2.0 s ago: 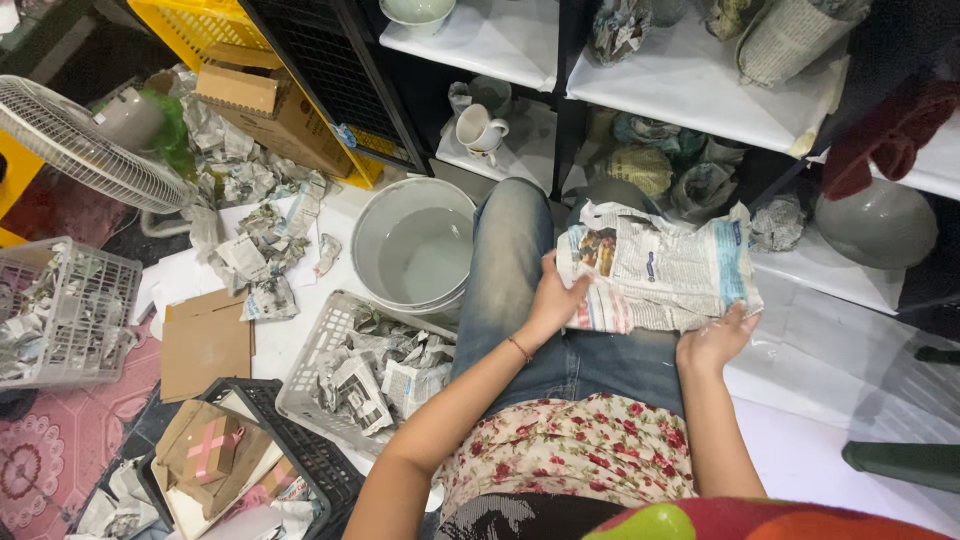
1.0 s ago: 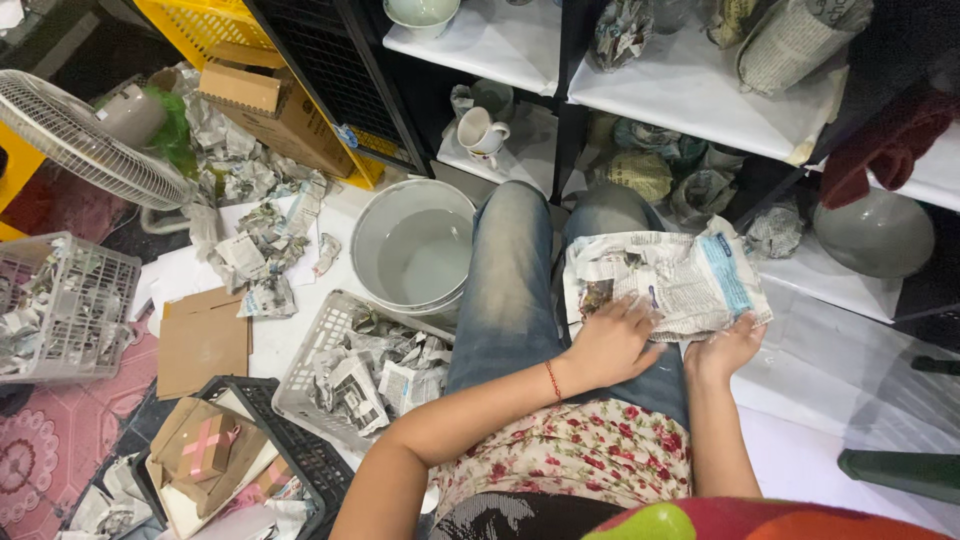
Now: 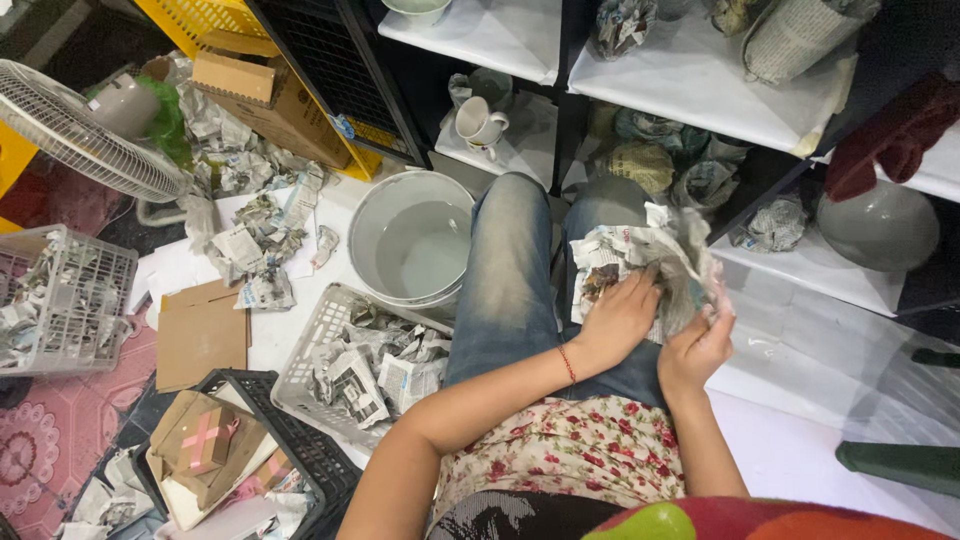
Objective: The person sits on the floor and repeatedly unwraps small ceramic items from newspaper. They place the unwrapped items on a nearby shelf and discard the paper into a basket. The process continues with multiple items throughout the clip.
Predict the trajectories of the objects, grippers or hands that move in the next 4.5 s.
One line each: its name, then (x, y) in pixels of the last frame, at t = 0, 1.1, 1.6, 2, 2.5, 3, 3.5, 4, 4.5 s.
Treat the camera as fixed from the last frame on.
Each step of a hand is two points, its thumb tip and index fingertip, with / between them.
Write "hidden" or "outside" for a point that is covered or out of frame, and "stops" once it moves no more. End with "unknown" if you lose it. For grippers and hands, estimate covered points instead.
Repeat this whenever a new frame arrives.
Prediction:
newspaper sheet with blue stripe: (654, 270) (636, 273) (637, 285) (646, 289) (622, 289) (578, 263) (484, 299) (403, 348) (351, 320)
left hand: (648, 313)/(656, 289) (599, 262)/(593, 239) (608, 278)/(593, 261) (606, 281)/(614, 272) (569, 241)/(595, 240) (559, 255)/(555, 220) (473, 288)/(444, 242) (391, 327)/(392, 310) (332, 304)/(333, 293)
right hand: (705, 306)/(714, 280) (584, 319)/(593, 285) (676, 289)/(692, 278) (683, 304)/(677, 277) (681, 296)/(666, 301) (635, 241)/(615, 204) (490, 259)/(511, 258) (417, 310)/(411, 305) (346, 275)/(358, 265)

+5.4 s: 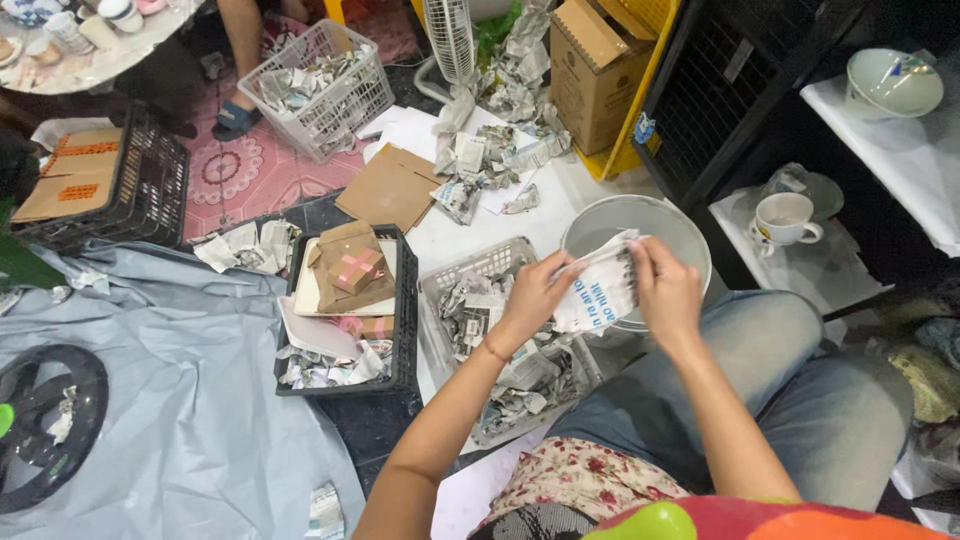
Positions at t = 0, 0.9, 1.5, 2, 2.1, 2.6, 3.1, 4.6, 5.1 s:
newspaper sheet with blue stripe: (598, 287) (492, 292) (497, 311) hidden hidden hidden hidden hidden hidden
newspaper wrapper with blue headline: outside outside outside outside outside outside outside (834, 332) (841, 338)
left hand: (578, 269)/(578, 268) (483, 297)/(462, 276) (522, 309)/(515, 276) (718, 303)/(740, 283) (790, 313)/(814, 294) outside outside (837, 390)/(882, 302) (822, 329)/(848, 320)
right hand: (639, 242)/(636, 247) (547, 281)/(546, 263) (550, 310)/(550, 291) (718, 319)/(713, 298) (787, 329)/(783, 307) outside outside outside (855, 387)/(951, 342)

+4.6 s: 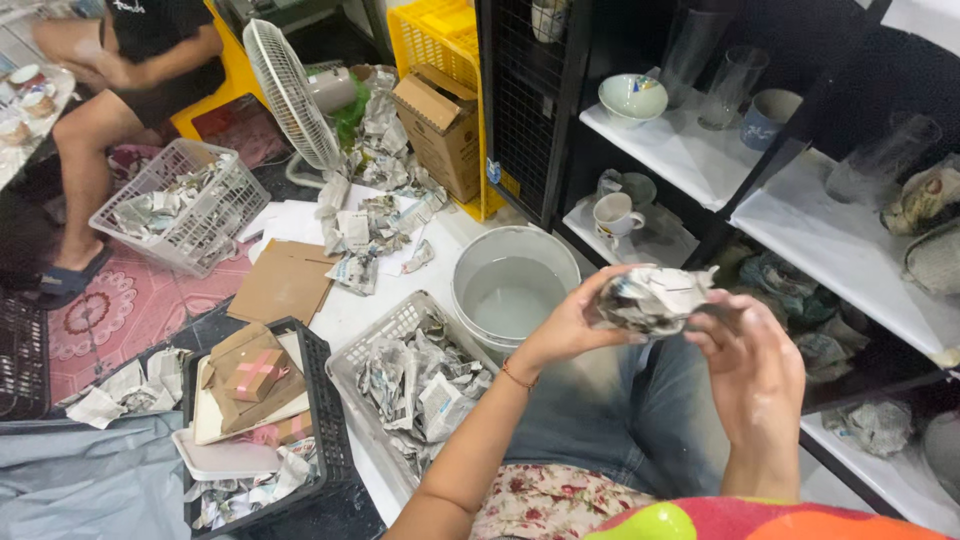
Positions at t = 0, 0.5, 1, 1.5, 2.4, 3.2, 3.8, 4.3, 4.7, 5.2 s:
newspaper wrapper with blue headline: (654, 299) (658, 305) (649, 302) (653, 309) (650, 311) (592, 253) (568, 154) (571, 161) (589, 152) (632, 237)
small brown ceramic cup: hidden hidden hidden (621, 304) (619, 294) (623, 249) (644, 83) (634, 94) stops
left hand: (637, 345)/(642, 269) (625, 300)/(643, 288) (606, 293)/(625, 291) (592, 285)/(623, 288) (588, 277)/(612, 272) (560, 227)/(568, 224) (609, 149)/(613, 79) (609, 147)/(607, 90) (611, 154)/(608, 109) (614, 259)/(621, 232)
right hand: (750, 324)/(729, 312) (641, 339)/(679, 286) (688, 325)/(694, 312) (677, 355)/(684, 333) (691, 382)/(676, 381) (649, 253)/(647, 239) (659, 78)/(671, 77) (644, 97)/(664, 95) (647, 117)/(665, 104) (660, 273)/(666, 272)

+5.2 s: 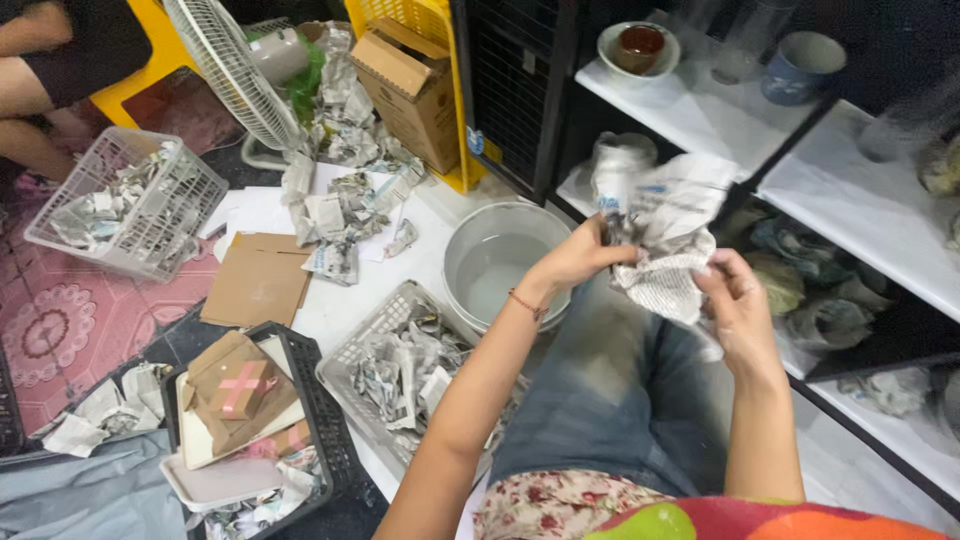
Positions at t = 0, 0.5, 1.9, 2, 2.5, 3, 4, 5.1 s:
newspaper wrapper with blue headline: (665, 233) (761, 327) (713, 381) (710, 370) (719, 354) (749, 355) (743, 324) (618, 374)
left hand: (641, 255)/(646, 218) (706, 342)/(718, 324) (676, 365)/(697, 306) (681, 358)/(693, 293) (674, 327)/(670, 270) (675, 334)/(664, 286) (677, 337)/(676, 285) (599, 375)/(621, 355)
right hand: (695, 267)/(699, 262) (798, 357)/(797, 338) (809, 367)/(810, 363) (824, 361)/(808, 347) (778, 349)/(774, 332) (844, 352)/(856, 336) (785, 334)/(801, 311) (623, 355)/(641, 335)

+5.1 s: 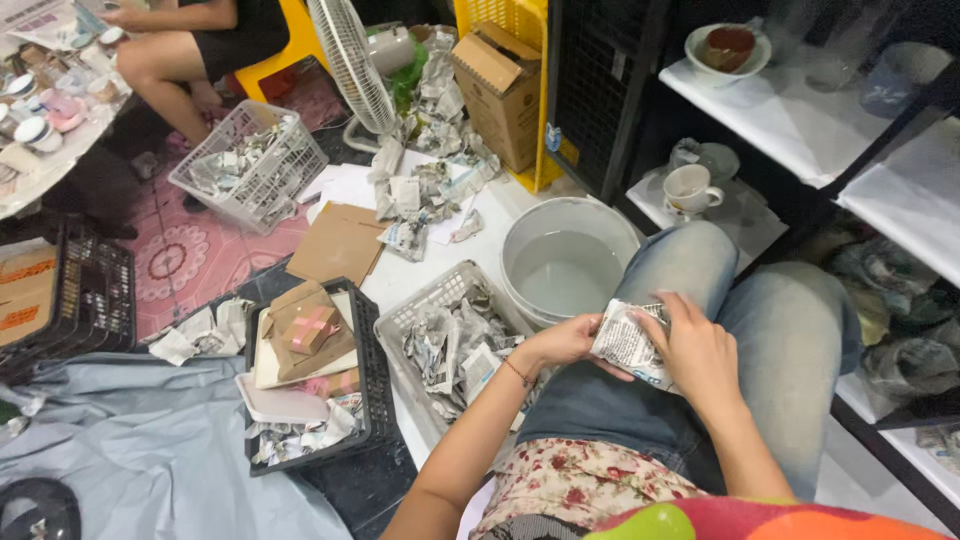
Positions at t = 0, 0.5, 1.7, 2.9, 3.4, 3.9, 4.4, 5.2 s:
newspaper wrapper with blue headline: (634, 342) (594, 316) (533, 312) (463, 354) stops
left hand: (617, 344)/(641, 330) (580, 289)/(574, 284) (486, 303)/(490, 305) (450, 347)/(429, 324) (512, 291)/(503, 267) (829, 291)/(847, 242) outside (892, 334)/(887, 254)
right hand: (639, 316)/(660, 302) (598, 291)/(615, 293) (536, 282)/(544, 283) (498, 339)/(499, 325) (513, 288)/(509, 274) (871, 258)/(863, 254) outside (886, 343)/(906, 321)

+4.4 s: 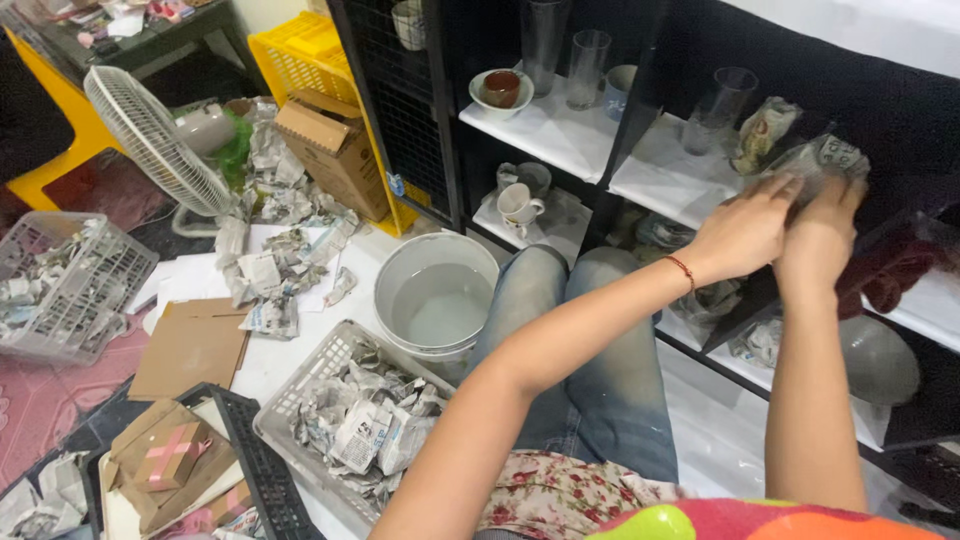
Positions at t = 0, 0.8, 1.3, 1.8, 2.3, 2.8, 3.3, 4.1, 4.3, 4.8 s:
newspaper wrapper with green patch: (818, 168) (655, 275) (613, 283) (624, 282) (606, 287) (531, 219) (490, 212) (516, 194) (517, 184) (516, 206)
clear glass with blue print: hidden hidden hidden (610, 281) (632, 263) (586, 233) (535, 138) (543, 102) (546, 91) (547, 93)
left hand: (776, 223)/(794, 174) (657, 308)/(630, 250) (606, 305)/(586, 256) (605, 287)/(575, 253) (616, 310)/(601, 234) (506, 227)/(521, 222) (516, 188)/(489, 137) (529, 140)/(520, 120) (533, 132)/(529, 133) (535, 162)/(539, 149)
right hand: (797, 198)/(829, 169) (644, 321)/(651, 300) (604, 330)/(628, 316) (662, 292)/(679, 304) (617, 314)/(645, 244) (588, 237)/(609, 201) (515, 145)/(564, 116) (528, 108)/(569, 90) (538, 105)/(573, 87) (534, 147)/(548, 140)

